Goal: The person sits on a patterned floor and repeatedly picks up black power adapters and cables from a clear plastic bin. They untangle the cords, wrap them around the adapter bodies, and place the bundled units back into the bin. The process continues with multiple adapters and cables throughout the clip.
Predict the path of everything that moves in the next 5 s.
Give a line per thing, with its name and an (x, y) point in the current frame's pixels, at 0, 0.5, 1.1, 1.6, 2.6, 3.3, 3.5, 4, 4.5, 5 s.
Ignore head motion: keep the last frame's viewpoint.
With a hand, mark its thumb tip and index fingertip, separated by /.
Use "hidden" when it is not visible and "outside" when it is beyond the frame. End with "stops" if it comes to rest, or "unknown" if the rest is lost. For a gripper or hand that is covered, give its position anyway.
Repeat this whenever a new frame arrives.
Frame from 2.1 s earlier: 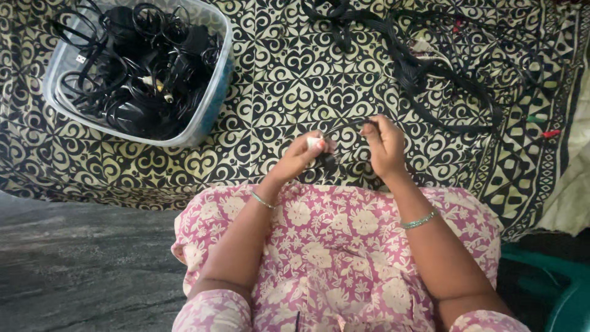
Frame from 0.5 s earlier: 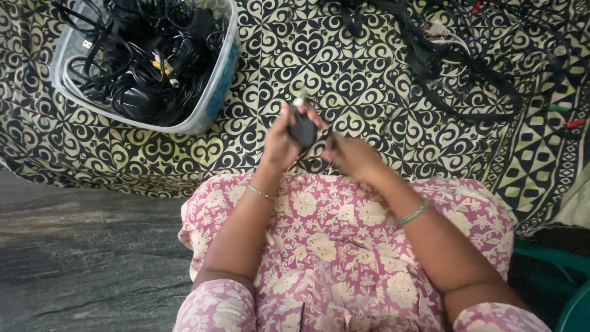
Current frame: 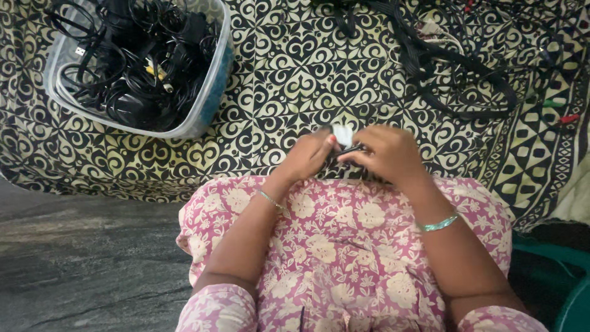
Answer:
black power adapter with cord and white tag: (336, 148) (283, 130) (326, 141) (279, 137) (293, 144) (318, 140) (334, 165) (281, 119) (311, 132) (325, 157)
left hand: (332, 132)/(329, 151) (260, 107)/(281, 111) (331, 136)/(325, 144) (257, 106)/(281, 116) (266, 112)/(295, 130) (317, 135)/(317, 150) (324, 138)/(340, 172) (275, 112)/(274, 103) (330, 139)/(317, 137) (320, 153)/(331, 150)
right hand: (340, 161)/(354, 146) (315, 159)/(320, 158) (338, 153)/(345, 147) (327, 149)/(332, 128) (333, 130)/(337, 126) (363, 140)/(365, 137) (374, 114)/(381, 112) (310, 161)/(312, 152) (341, 156)/(341, 148) (347, 129)/(326, 128)

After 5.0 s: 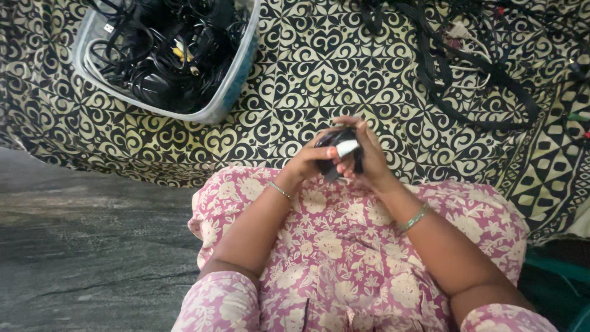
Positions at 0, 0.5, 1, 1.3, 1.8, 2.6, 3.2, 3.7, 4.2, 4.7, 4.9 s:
black power adapter with cord and white tag: (337, 153) (337, 143) (343, 143) (360, 147) (354, 145) (355, 140) (261, 64) (118, 16) (128, 17) (137, 17) (131, 20)
long flat black strap: (433, 61) (433, 61) (433, 61) (433, 61) (433, 61) (433, 61) (433, 61) (433, 61) (433, 61) (448, 53) (443, 60)
left hand: (333, 149)/(344, 146) (330, 116)/(341, 133) (352, 147)/(352, 142) (367, 155)/(367, 143) (361, 150)/(359, 145) (367, 159)/(357, 114) (281, 76)/(255, 37) (168, 28)/outside (160, 35)/(131, 3) (124, 9)/outside (245, 64)/(237, 29)
right hand: (362, 126)/(340, 124) (367, 132)/(355, 137) (370, 123)/(350, 121) (375, 129)/(352, 121) (376, 122)/(351, 122) (381, 125)/(367, 116) (388, 113)/(373, 91) (384, 106)/(363, 95) (420, 96)/(413, 88) (458, 112)/(470, 105) (408, 123)/(419, 125)

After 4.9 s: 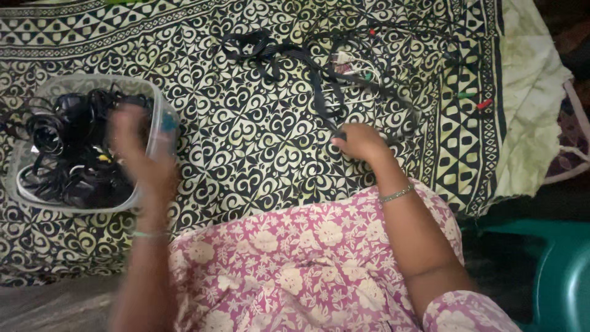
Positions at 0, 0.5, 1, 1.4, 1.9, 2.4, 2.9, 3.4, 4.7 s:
white cable: (358, 75) (360, 87) (352, 119) (304, 185) (350, 110) (320, 111) (294, 133) (297, 135) (248, 170)
long flat black strap: (324, 89) (281, 100) stops
left hand: (156, 143)/(137, 117) (278, 181)/(271, 160) (284, 179)/(277, 159) (287, 172)/(282, 151) (273, 181)/(277, 188) (247, 168)/(253, 169) (268, 175)/(280, 173) (259, 165)/(263, 158) (236, 162)/(236, 156)
right hand: (331, 143)/(343, 141) (354, 123)/(358, 97) (363, 109)/(359, 112) (329, 156)/(316, 169) (427, 83)/(421, 98) (475, 84)/(471, 70) (278, 154)/(278, 145) (276, 180)/(284, 175) (270, 199)/(278, 196)

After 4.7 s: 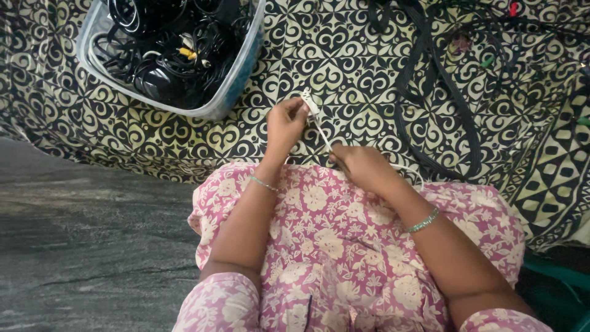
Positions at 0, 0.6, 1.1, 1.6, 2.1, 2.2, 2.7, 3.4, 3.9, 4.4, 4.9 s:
white cable: (318, 120) (360, 139) (312, 111) (355, 138) (323, 114) (324, 117) (357, 139) (353, 127) (184, 53) hidden hidden
left hand: (307, 107)/(309, 102) (341, 148)/(354, 139) (305, 110)/(306, 106) (340, 144)/(351, 138) (318, 114)/(319, 107) (320, 116)/(320, 110) (342, 149)/(353, 140) (354, 142)/(353, 110) (185, 69)/(180, 63) (230, 54)/(207, 27) (230, 59)/(219, 35)
right hand: (330, 157)/(337, 157) (374, 123)/(376, 117) (335, 156)/(340, 153) (382, 111)/(386, 110) (340, 151)/(341, 150) (344, 149)/(343, 146) (359, 135)/(357, 122) (350, 126)/(350, 116) (365, 113)/(376, 89) (363, 107)/(369, 82) (357, 114)/(360, 95)

